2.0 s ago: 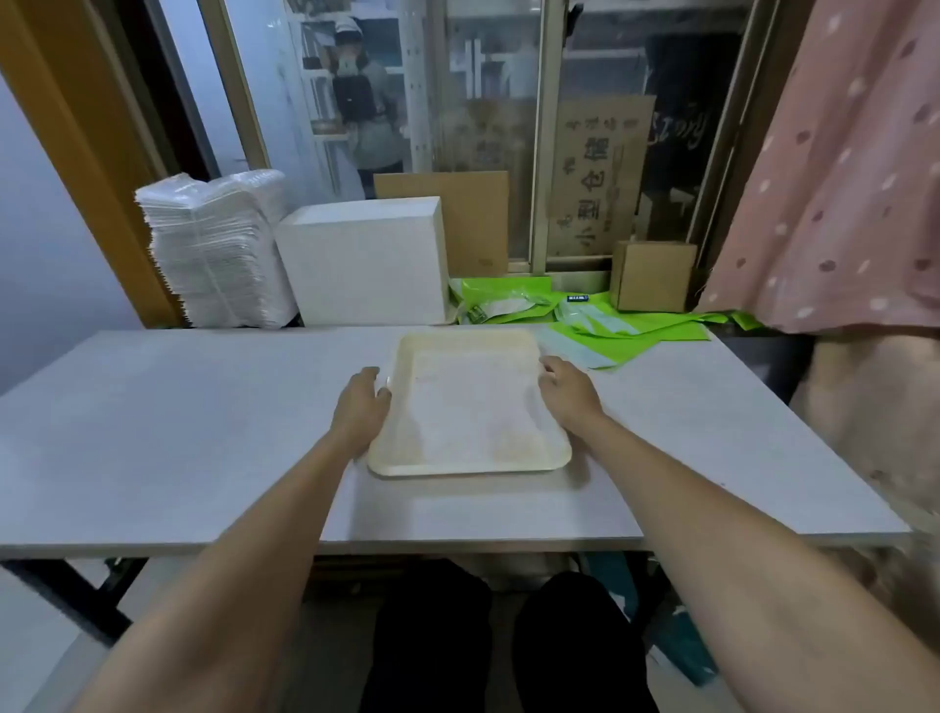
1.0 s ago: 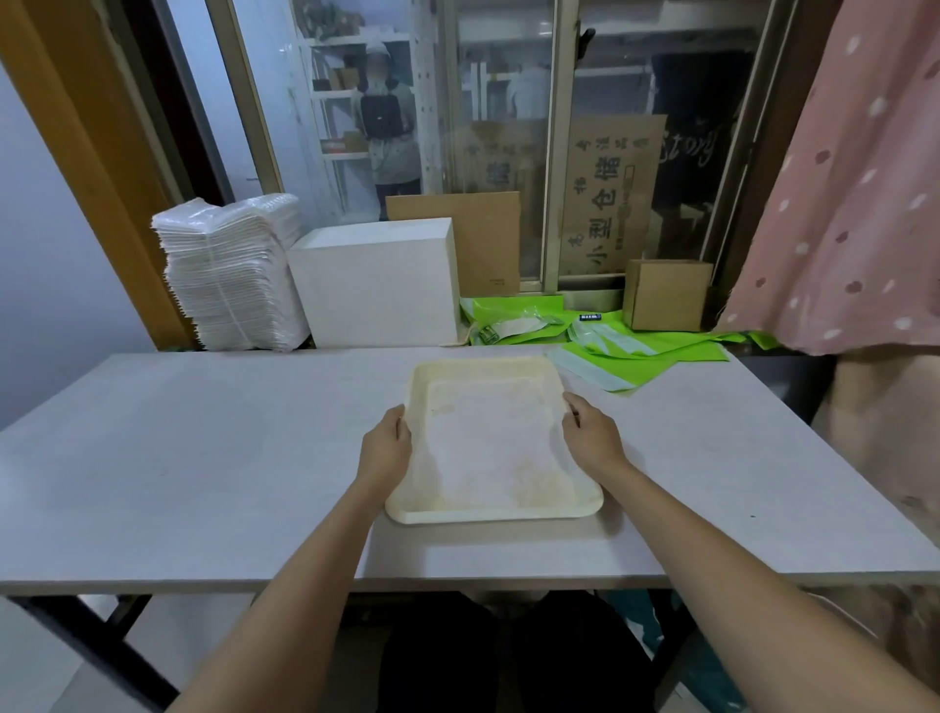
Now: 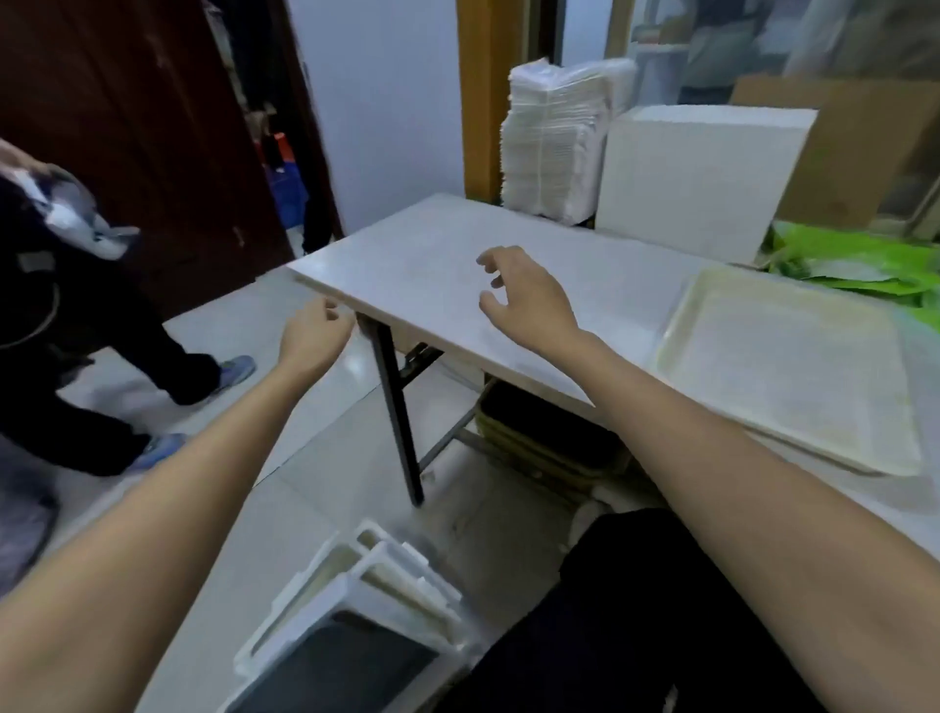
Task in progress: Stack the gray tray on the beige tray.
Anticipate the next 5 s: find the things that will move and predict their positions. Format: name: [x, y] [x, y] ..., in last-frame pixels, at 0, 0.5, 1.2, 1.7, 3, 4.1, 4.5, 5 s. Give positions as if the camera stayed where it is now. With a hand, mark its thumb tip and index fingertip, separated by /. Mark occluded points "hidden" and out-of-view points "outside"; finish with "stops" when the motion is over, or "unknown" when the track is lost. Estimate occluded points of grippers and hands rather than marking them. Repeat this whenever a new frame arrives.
gray tray: [335, 675] [335, 675] [309, 682] [316, 657] [638, 229] [773, 381] [770, 384] [778, 381]
left hand: [347, 317]/[337, 307] outside outside [227, 704]/[223, 689] [560, 163]/[562, 169] [698, 314]/[692, 300] [694, 316]/[692, 307] [702, 311]/[692, 305]
right hand: [485, 289]/[482, 261] [344, 582]/[338, 569] [356, 635]/[356, 625] [354, 579]/[361, 581] [755, 196]/[737, 203] [893, 369]/[929, 372] [888, 376]/[901, 381] [895, 368]/[918, 389]

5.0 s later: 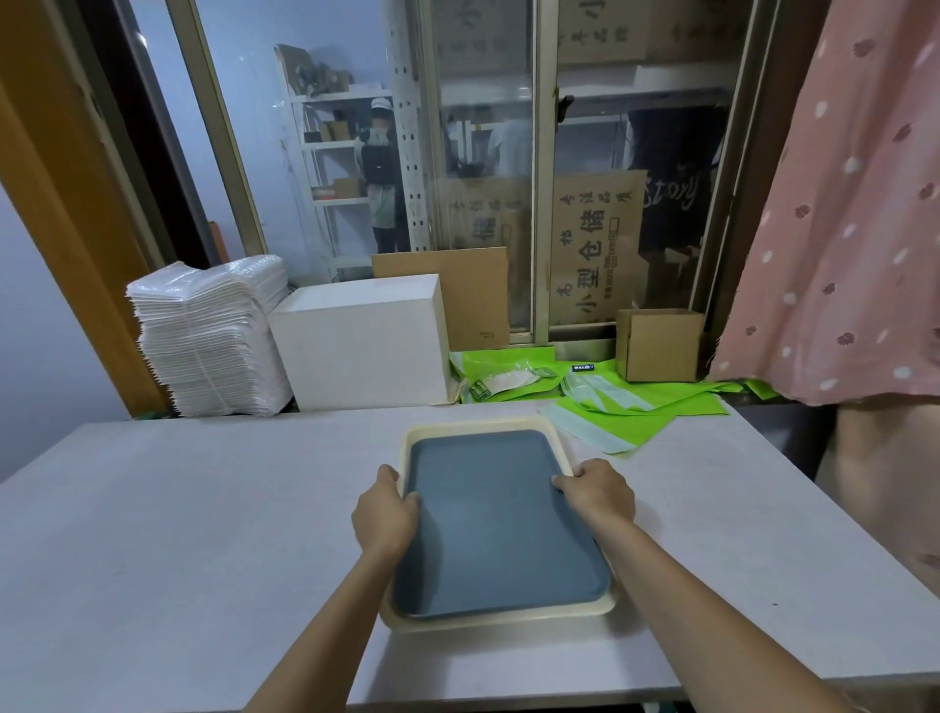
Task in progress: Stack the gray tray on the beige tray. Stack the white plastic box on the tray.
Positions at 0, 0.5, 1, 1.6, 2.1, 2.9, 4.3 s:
left hand: [407, 489]/[396, 487] [403, 494]/[394, 500] [407, 509]/[403, 526] [410, 524]/[392, 547] [384, 480]/[350, 484] outside outside
right hand: [559, 476]/[578, 492] [549, 478]/[572, 496] [561, 493]/[582, 509] [574, 521]/[583, 530] [537, 487]/[580, 456] outside outside

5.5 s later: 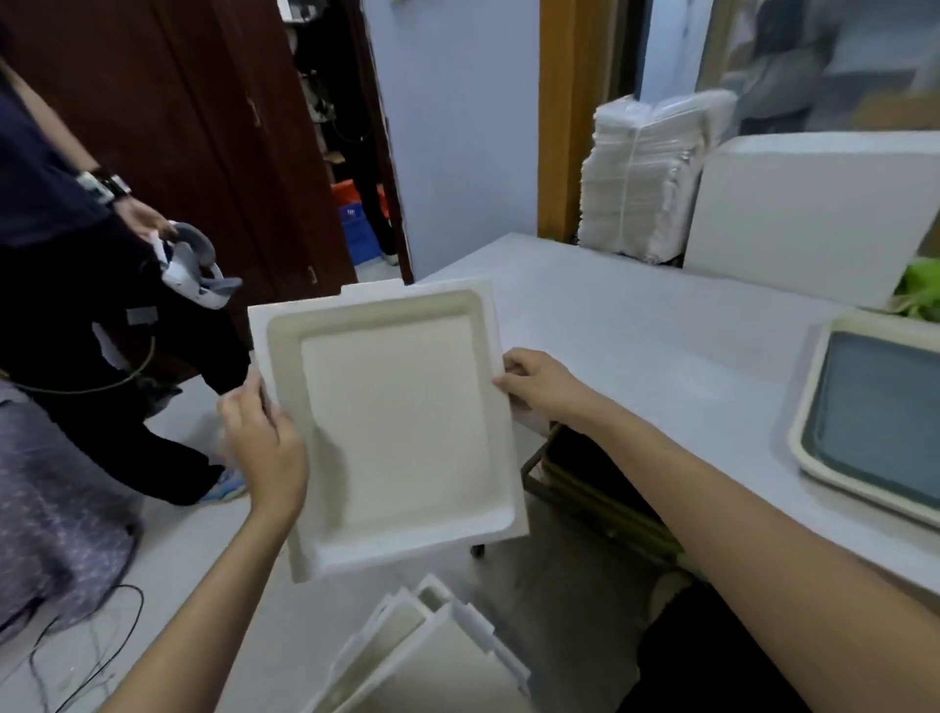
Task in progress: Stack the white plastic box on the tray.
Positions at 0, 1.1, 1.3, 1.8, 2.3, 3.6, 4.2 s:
white plastic box: [391, 426] outside outside outside outside outside outside
left hand: [271, 404]/[255, 369] [830, 157]/[833, 178] [852, 155]/[845, 170] [792, 167]/[777, 221] outside/[902, 221] [860, 142]/[889, 174] outside/[900, 217]
right hand: [493, 376]/[500, 385] outside outside outside outside outside outside

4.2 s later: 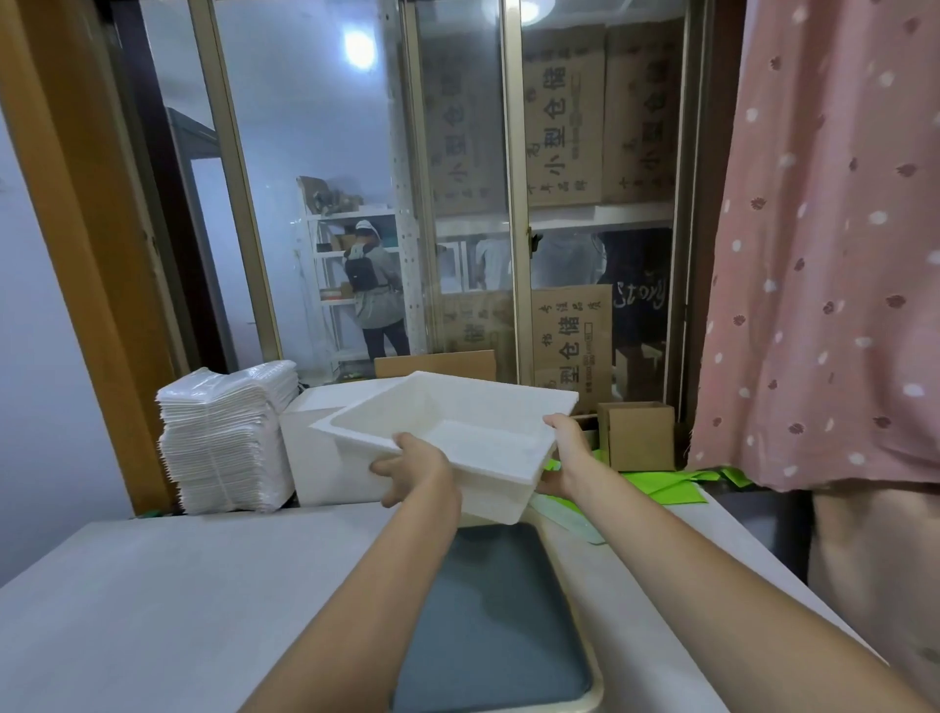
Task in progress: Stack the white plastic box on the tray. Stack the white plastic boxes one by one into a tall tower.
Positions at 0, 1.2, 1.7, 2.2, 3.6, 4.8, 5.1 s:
white plastic box: [452, 437] [468, 500] [480, 575] [481, 582] [469, 582] stops
left hand: [394, 440]/[385, 466] [371, 462]/[375, 477] [383, 529]/[393, 547] [383, 533]/[395, 553] [70, 555]/[71, 583] unknown
right hand: [539, 420]/[533, 431] [544, 431]/[537, 444] [552, 509]/[558, 515] [556, 524]/[556, 533] [347, 497]/[362, 474] outside outside

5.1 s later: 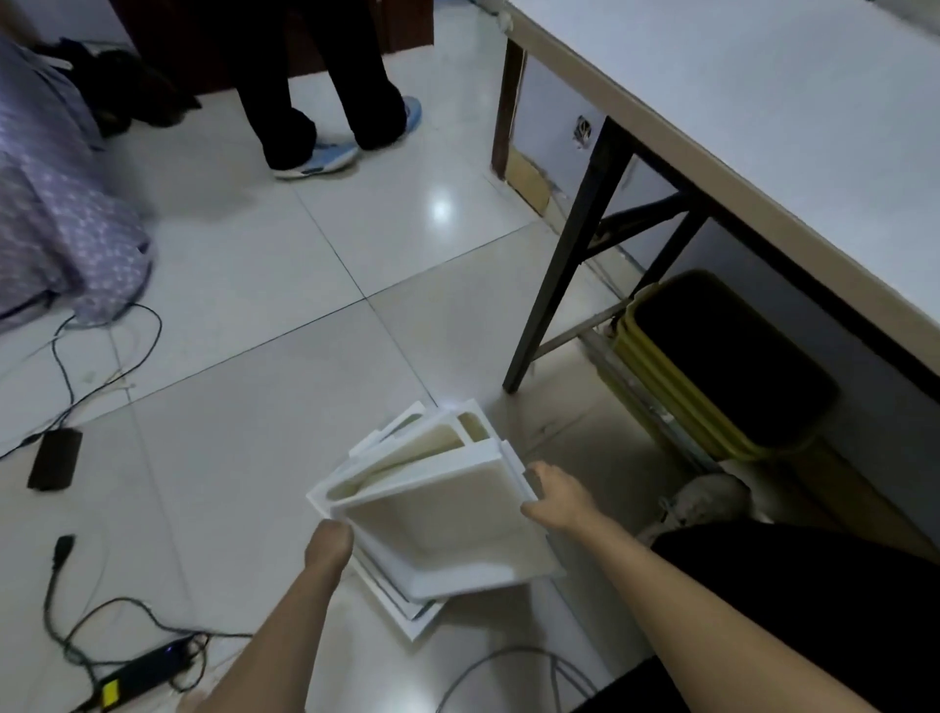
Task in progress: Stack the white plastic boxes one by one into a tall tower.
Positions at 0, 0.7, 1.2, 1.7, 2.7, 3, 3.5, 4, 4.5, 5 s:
white plastic box: [445, 525] [441, 520] [470, 520] [550, 460] outside outside hidden hidden hidden hidden
left hand: [342, 527]/[348, 537] [357, 544]/[365, 542] [390, 515]/[372, 507] [420, 409]/[415, 388] outside outside unknown
right hand: [521, 507]/[528, 467] [525, 518]/[516, 488] [560, 515]/[560, 481] [642, 446]/[638, 400] outside unknown

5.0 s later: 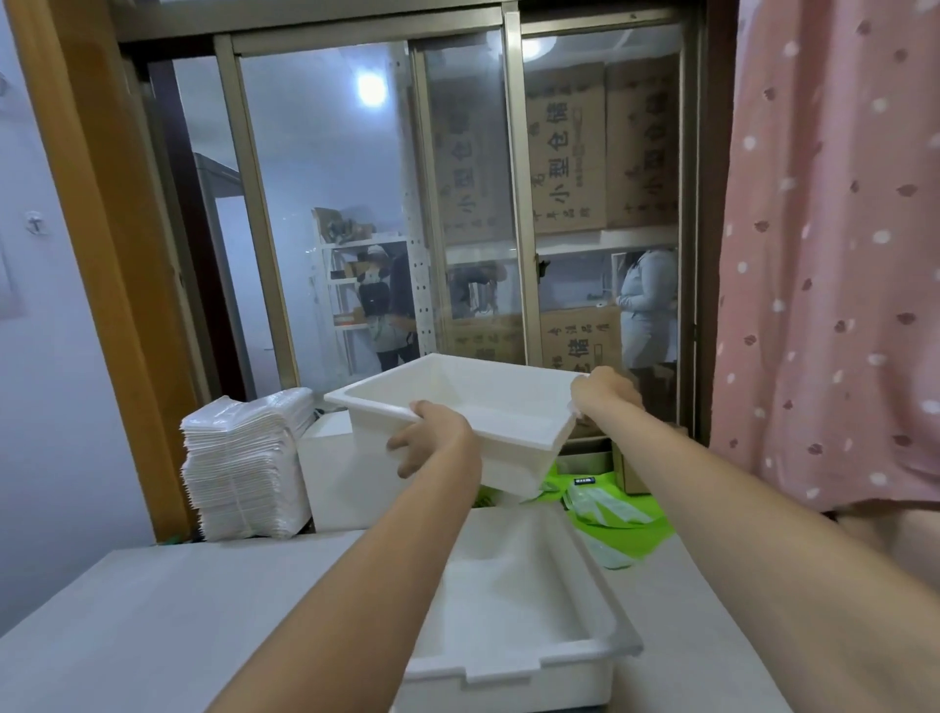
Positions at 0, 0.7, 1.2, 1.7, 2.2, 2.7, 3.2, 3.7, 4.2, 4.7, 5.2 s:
white plastic box: [507, 603] [507, 603] [507, 603] [507, 603] [507, 603] [507, 603] [507, 603] [507, 603] [495, 673] [500, 677] [495, 700]
white plastic box: [463, 416] [467, 446] [477, 514] [486, 552] [488, 570] [491, 590] [492, 592] [492, 592] [497, 604] [493, 597] [492, 593]
left hand: [412, 408]/[390, 445] [379, 404]/[380, 427] [381, 480]/[381, 487] [388, 518]/[391, 530] [388, 534]/[390, 547] [394, 550]/[399, 544] [388, 552]/[397, 562] [391, 547]/[394, 551] [406, 544]/[403, 517] [417, 573]/[400, 536] [410, 605]/[395, 558]
right hand: [587, 387]/[592, 393] [537, 397]/[542, 406] [563, 462]/[567, 473] [572, 499]/[571, 510] [571, 520]/[578, 521] [577, 543]/[572, 550] [574, 536]/[564, 529] [577, 531]/[577, 528] [555, 528]/[558, 508] [562, 558]/[571, 518] [570, 585]/[581, 539]

